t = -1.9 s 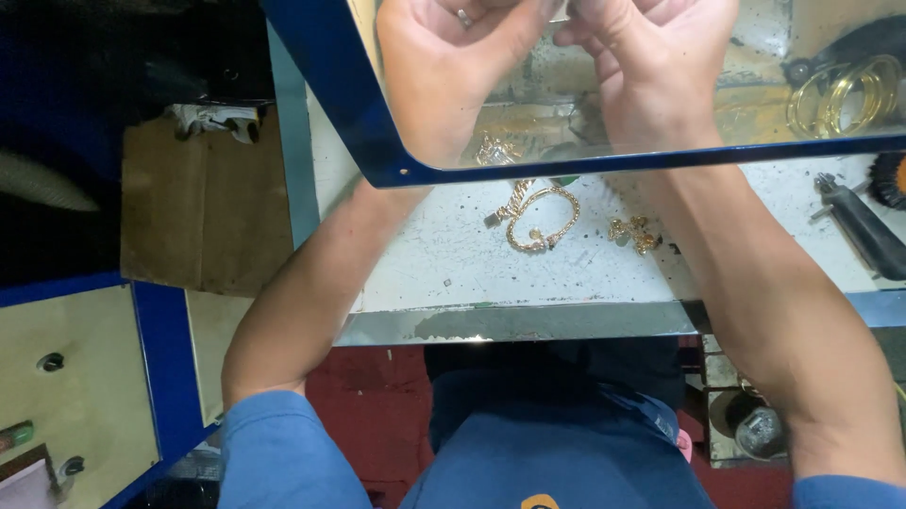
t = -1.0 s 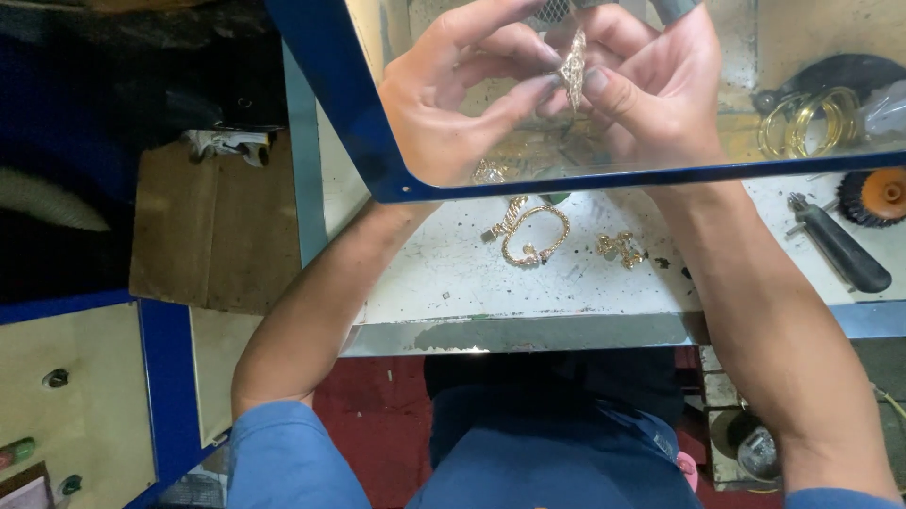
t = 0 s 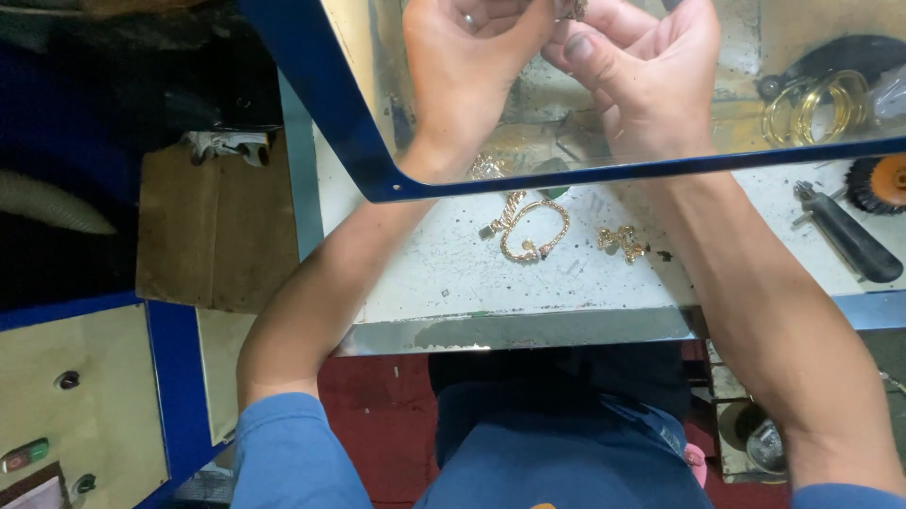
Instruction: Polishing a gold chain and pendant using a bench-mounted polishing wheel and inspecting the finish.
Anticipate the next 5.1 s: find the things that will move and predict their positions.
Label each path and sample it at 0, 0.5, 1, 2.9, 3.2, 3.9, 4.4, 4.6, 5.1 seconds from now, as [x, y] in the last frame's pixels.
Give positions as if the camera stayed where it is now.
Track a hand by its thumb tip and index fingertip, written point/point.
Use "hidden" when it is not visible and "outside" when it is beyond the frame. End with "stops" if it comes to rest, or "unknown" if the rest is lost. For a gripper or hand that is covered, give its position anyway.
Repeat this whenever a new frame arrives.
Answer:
gold filigree pendant: [571, 9] [558, 13] [551, 26] hidden hidden [574, 16] [584, 9] [582, 10] [576, 11]
right hand: [573, 32]/outside [563, 17]/outside [549, 34]/outside unknown

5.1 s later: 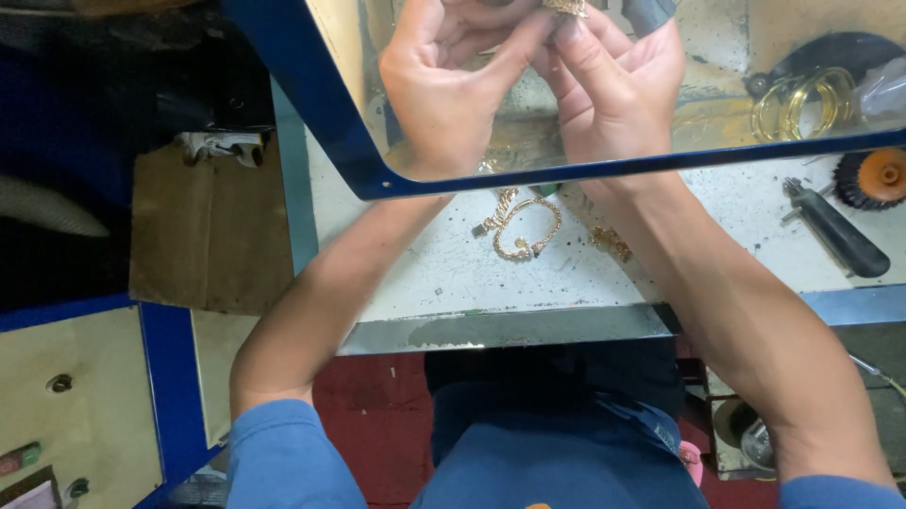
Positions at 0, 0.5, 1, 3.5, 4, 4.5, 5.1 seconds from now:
gold filigree pendant: [565, 7] [560, 13] [543, 28] hidden hidden [542, 29] [549, 49]
left hand: [551, 21]/outside [543, 29]/outside [523, 47]/[525, 36] unknown
right hand: [558, 25]/outside [558, 29]/outside [535, 70]/[564, 41] unknown

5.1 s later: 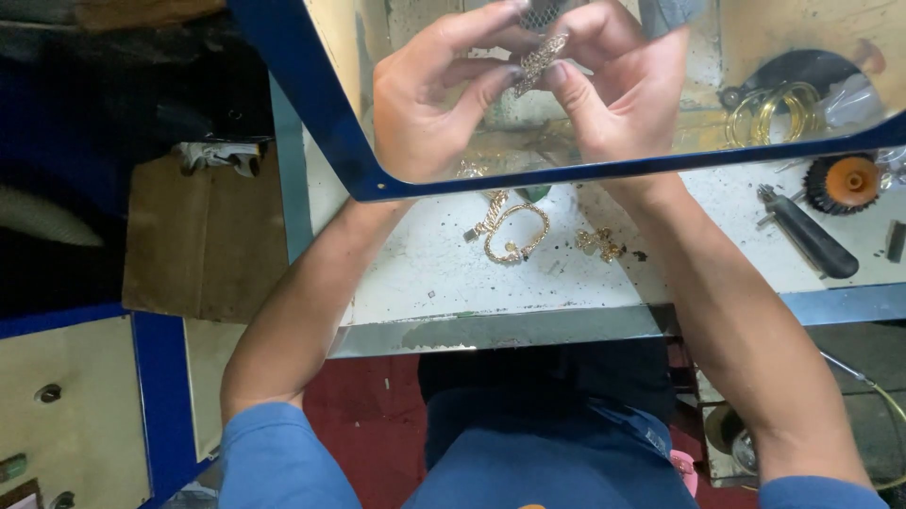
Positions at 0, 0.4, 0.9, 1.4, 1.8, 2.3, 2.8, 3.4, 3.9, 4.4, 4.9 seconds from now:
gold filigree pendant: [538, 62] [545, 41] [544, 28] [534, 40] [533, 58] [536, 27] [523, 25] [546, 79] [538, 24] [562, 15] [518, 55]
left hand: [520, 70]/[517, 10] [535, 53]/outside [522, 15]/outside [515, 49]/outside [510, 54]/[516, 10] [515, 25]/[537, 6] [504, 28]/[523, 0] [536, 92]/[527, 21] [535, 47]/outside [556, 31]/[532, 5] [516, 72]/outside
right hand: [548, 61]/[607, 3] [558, 34]/outside [550, 20]/outside [539, 56]/[594, 2] [546, 66]/[598, 14] [542, 23]/outside [530, 1]/[577, 8] [549, 57]/[600, 21] [550, 37]/outside [565, 26]/outside [525, 60]/outside

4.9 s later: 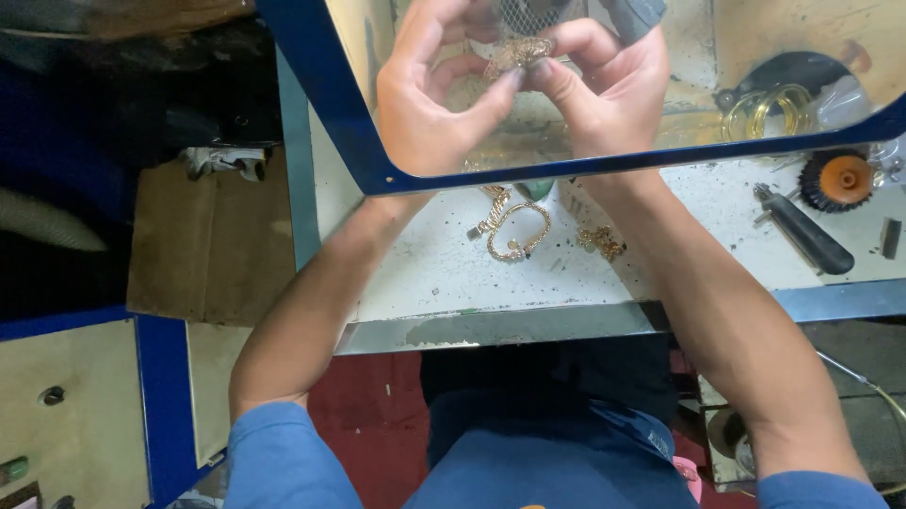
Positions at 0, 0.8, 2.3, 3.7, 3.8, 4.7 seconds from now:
gold filigree pendant: [518, 55] [544, 45] [539, 15] [533, 75] [536, 70] [546, 15]
left hand: [516, 71]/outside [529, 34]/[517, 3] [529, 32]/[528, 12] [529, 85]/[513, 14] [529, 81]/[515, 15] [536, 31]/outside
right hand: [526, 60]/outside [556, 30]/outside [547, 21]/outside [542, 61]/[620, 5] [545, 53]/[619, 45] [555, 15]/outside

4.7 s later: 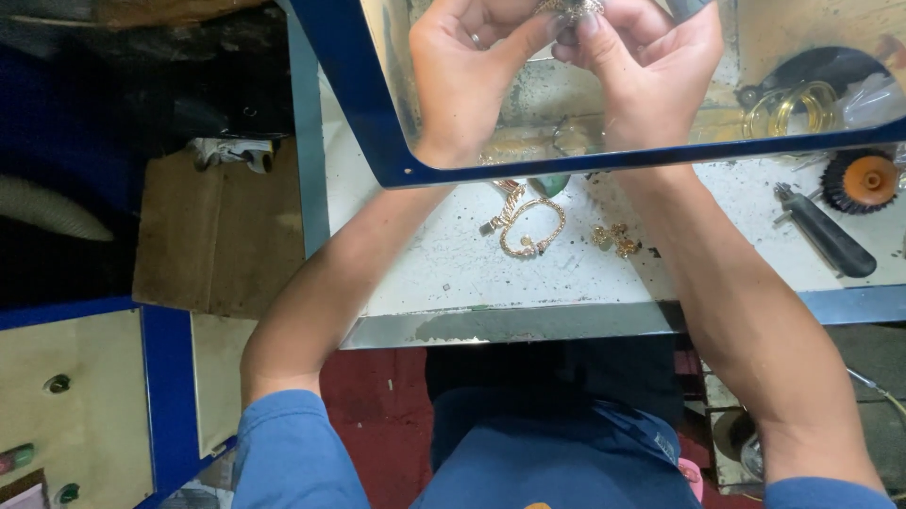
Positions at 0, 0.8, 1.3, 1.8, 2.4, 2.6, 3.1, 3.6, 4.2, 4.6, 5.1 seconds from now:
gold filigree pendant: [571, 9] [557, 49] [558, 50] [562, 26] [549, 4] [552, 27] [555, 65] [558, 32] [537, 27] [531, 39] [547, 11]
left hand: [560, 25]/outside [541, 65]/outside [548, 69]/outside [549, 42]/outside [547, 22]/outside [544, 44]/outside [540, 61]/outside [542, 28]/outside [540, 32]/outside [516, 61]/[529, 20] [538, 28]/outside
right hand: [580, 9]/outside [558, 62]/outside [563, 57]/[618, 7] [576, 35]/outside [573, 16]/outside [564, 30]/outside [568, 41]/outside [583, 6]/outside [563, 22]/outside [535, 59]/outside [556, 22]/outside

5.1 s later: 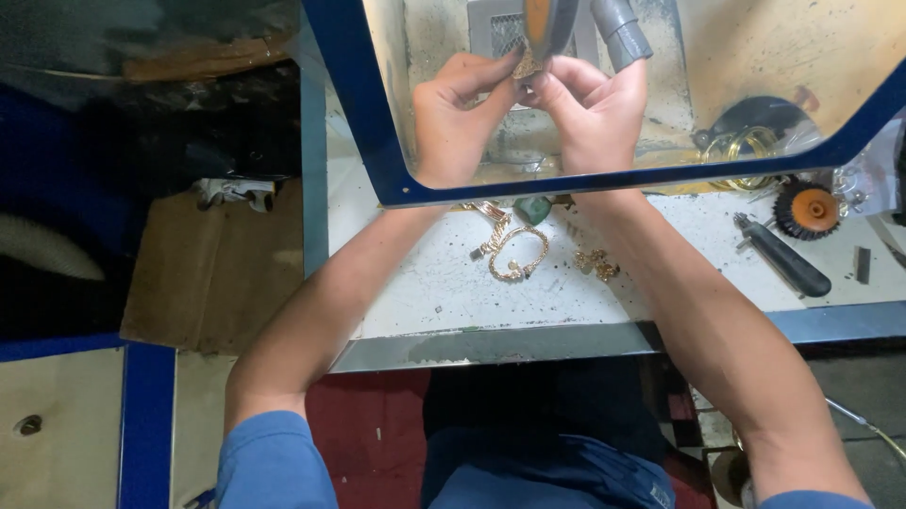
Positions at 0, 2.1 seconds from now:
gold filigree pendant: [527, 65] [638, 194]
left hand: [520, 79]/[518, 52] [504, 94]/[504, 82]
right hand: [534, 73]/[583, 41] [653, 190]/[657, 184]

